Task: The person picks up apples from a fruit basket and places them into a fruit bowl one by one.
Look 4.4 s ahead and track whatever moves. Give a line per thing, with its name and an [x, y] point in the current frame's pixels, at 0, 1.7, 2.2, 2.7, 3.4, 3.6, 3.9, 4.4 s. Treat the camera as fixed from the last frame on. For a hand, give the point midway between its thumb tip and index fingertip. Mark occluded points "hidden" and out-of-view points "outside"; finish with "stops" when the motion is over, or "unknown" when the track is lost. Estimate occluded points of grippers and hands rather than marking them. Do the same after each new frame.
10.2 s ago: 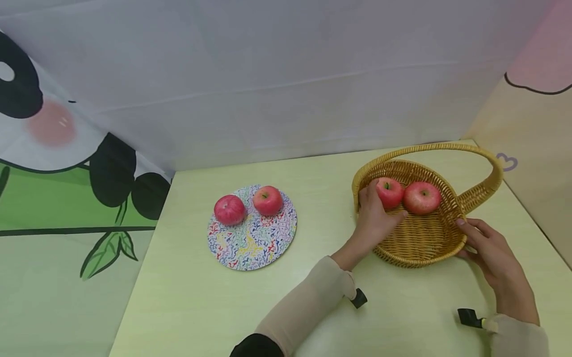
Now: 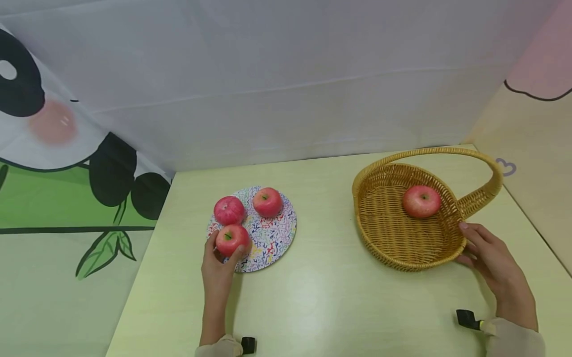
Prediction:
left hand: [224, 237] [263, 231] [343, 236] [387, 227] [389, 211] [390, 207] [391, 203] [394, 199]

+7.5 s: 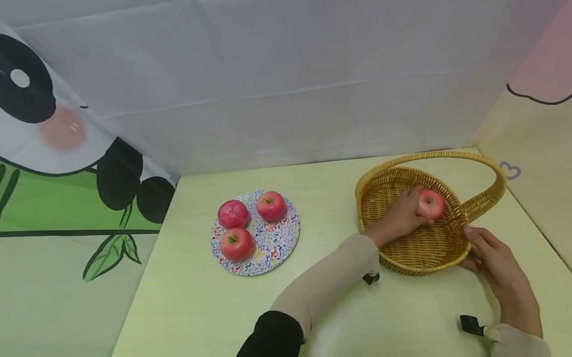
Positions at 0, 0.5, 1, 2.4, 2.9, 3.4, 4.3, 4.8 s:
red apple: [429, 205] [428, 205] [428, 211] [358, 224] [320, 222] [290, 225] [280, 231] [279, 231]
left hand: [420, 202] [420, 204] [419, 209] [354, 225] [315, 221] [285, 222] [272, 226] [271, 227]

